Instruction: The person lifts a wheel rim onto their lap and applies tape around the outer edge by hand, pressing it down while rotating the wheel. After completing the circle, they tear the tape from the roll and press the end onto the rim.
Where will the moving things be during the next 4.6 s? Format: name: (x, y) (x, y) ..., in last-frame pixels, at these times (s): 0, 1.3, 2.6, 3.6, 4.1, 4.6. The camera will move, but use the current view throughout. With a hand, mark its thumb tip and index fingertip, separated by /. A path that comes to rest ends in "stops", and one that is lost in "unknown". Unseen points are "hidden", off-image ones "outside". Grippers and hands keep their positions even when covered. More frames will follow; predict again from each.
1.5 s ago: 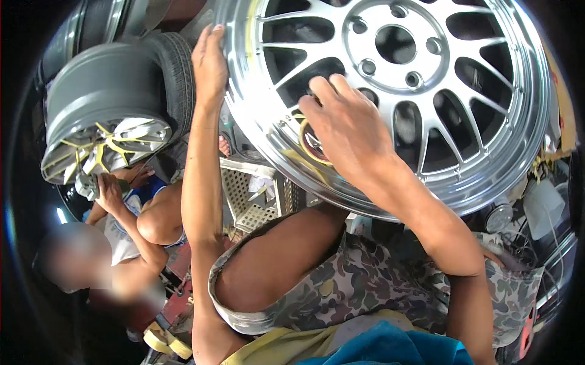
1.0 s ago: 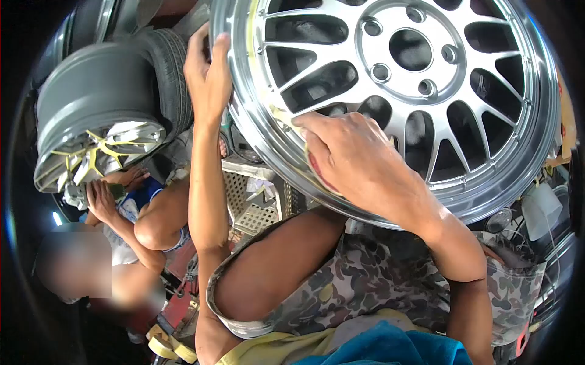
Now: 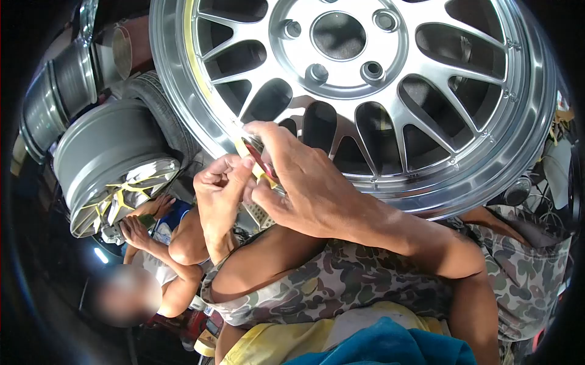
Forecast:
yellow masking tape roll: (261, 164) (274, 194) (275, 194) (281, 196) (279, 195) (286, 198)
left hand: (249, 157)/(253, 164) (187, 85)/(200, 68) (189, 100)/(209, 83) (194, 107)/(213, 90) (198, 120)/(218, 102) (202, 120)/(220, 104)
right hand: (259, 179)/(256, 131) (248, 151)/(246, 127) (247, 154)/(239, 126) (253, 157)/(246, 127) (251, 161)/(244, 130) (257, 163)/(251, 132)

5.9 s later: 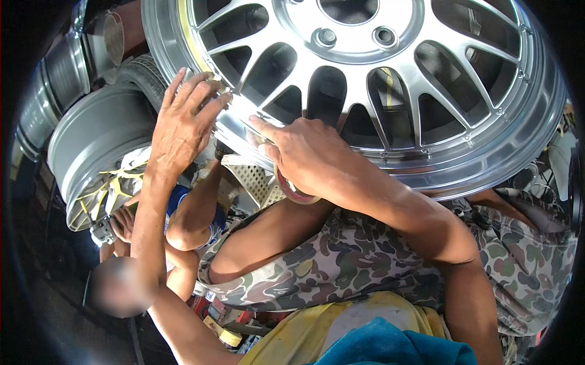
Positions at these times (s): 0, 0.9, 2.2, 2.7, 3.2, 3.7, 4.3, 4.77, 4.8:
yellow masking tape roll: (298, 182) (304, 185) (330, 192) (329, 194) (344, 195) (353, 201) (352, 200) (368, 202) (369, 202)
left hand: (213, 111)/(227, 92) (217, 115)/(231, 97) (228, 131)/(248, 109) (236, 147)/(262, 121) (238, 137)/(257, 113) (239, 142)/(261, 117) (250, 151)/(268, 126) (248, 144)/(262, 120) (248, 144)/(263, 120)
right hand: (267, 146)/(257, 118) (275, 152)/(270, 129) (298, 154)/(294, 140) (293, 152)/(289, 134) (315, 158)/(313, 149) (328, 173)/(316, 144) (319, 165)/(312, 148) (335, 166)/(319, 149) (335, 166)/(319, 149)

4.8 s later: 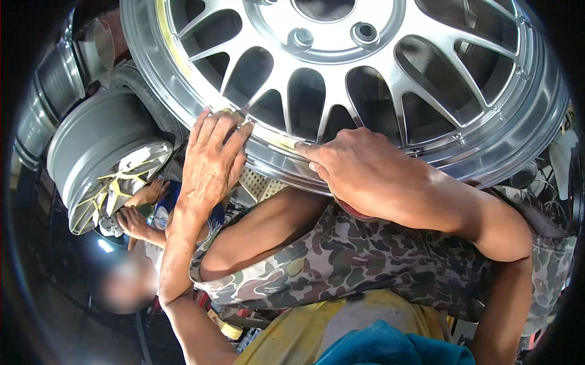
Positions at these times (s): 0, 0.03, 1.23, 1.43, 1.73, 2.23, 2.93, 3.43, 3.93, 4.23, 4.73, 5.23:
silver multi-spoke wheel rim: (324, 16) (324, 16) (324, 16) (324, 16) (324, 16) (324, 16) outside outside outside (321, 8) stops
yellow masking tape roll: (356, 203) (357, 203) (365, 200) (367, 200) (367, 203) (334, 165) (234, 166) (234, 166) (234, 166) (240, 140) (284, 155) (302, 181)
left hand: (236, 146)/(249, 122) (237, 146)/(250, 122) (252, 157)/(272, 134) (258, 163)/(277, 137) (260, 165)/(283, 140) (260, 153)/(269, 127) (214, 115)/(204, 103) (169, 70)/(166, 57) (155, 60)/(151, 49) (154, 85)/(138, 71) (201, 118)/(205, 98) (215, 126)/(223, 106)
right hand: (322, 167)/(306, 149) (322, 166)/(306, 149) (329, 164)/(317, 153) (328, 163)/(314, 152) (325, 166)/(313, 153) (331, 164)/(324, 139) unknown

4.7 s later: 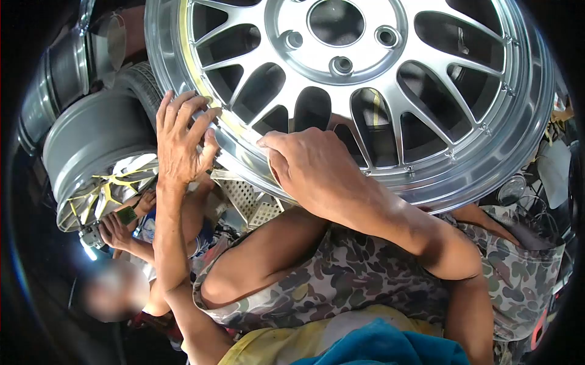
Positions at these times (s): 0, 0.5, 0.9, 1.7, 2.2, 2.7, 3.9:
yellow masking tape roll: (288, 172) (303, 198) (314, 217) (318, 219) (321, 219) (330, 218) (334, 223)
left hand: (208, 127)/(214, 108) (220, 138)/(230, 119) (232, 150)/(243, 130) (221, 139)/(232, 120) (235, 153)/(248, 134) (227, 144)/(237, 126) (248, 166)/(262, 146)
right hand: (273, 152)/(272, 146) (281, 175)/(284, 163) (282, 184)/(285, 165) (297, 174)/(289, 165) (300, 177)/(296, 169) (310, 182)/(307, 172) (310, 190)/(307, 180)

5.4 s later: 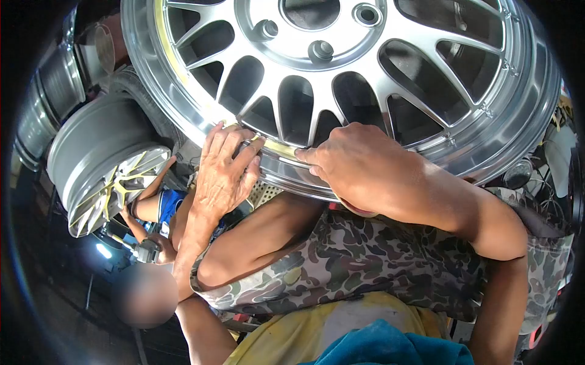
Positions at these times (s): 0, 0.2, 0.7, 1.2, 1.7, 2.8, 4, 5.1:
silver multi-spoke wheel rim: (311, 18) (311, 18) (311, 18) (311, 18) (295, 20) (294, 13) (315, 22) (315, 22)
yellow masking tape roll: (356, 201) (358, 204) (359, 207) (334, 158) (360, 122) (360, 122) hidden (306, 204)
left hand: (251, 155)/(261, 138) (249, 155)/(259, 138) (264, 167)/(275, 145) (212, 136)/(215, 120) (203, 121)/(191, 111) (178, 86)/(137, 75) (207, 133)/(216, 114) (217, 145)/(231, 121)
right hand: (313, 171)/(308, 158) (315, 172)/(308, 162) (326, 172)/(315, 160) (324, 171)/(330, 162) unknown

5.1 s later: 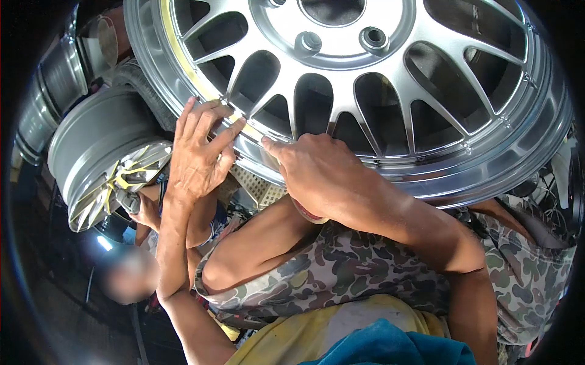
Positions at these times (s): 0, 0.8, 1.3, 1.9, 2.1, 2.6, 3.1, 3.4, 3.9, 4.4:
yellow masking tape roll: (311, 204) (315, 204) (313, 201) (317, 202) (316, 203) (319, 202) (343, 209) (347, 211) (355, 213) (356, 213)
left hand: (222, 141)/(237, 117) (228, 140)/(241, 120) (227, 137)/(238, 119) (233, 142)/(246, 122) (243, 153)/(255, 130) (239, 149)/(251, 127) (243, 154)/(258, 130) (257, 164)/(275, 139) (249, 157)/(263, 132) (260, 163)/(275, 138)
right hand: (292, 164)/(274, 139) (293, 157)/(276, 137) (287, 156)/(277, 137) (296, 159)/(279, 136) (289, 160)/(275, 136) (297, 166)/(296, 157) (315, 171)/(307, 153) (318, 170)/(310, 156) (326, 172)/(307, 155) (332, 174)/(314, 152)

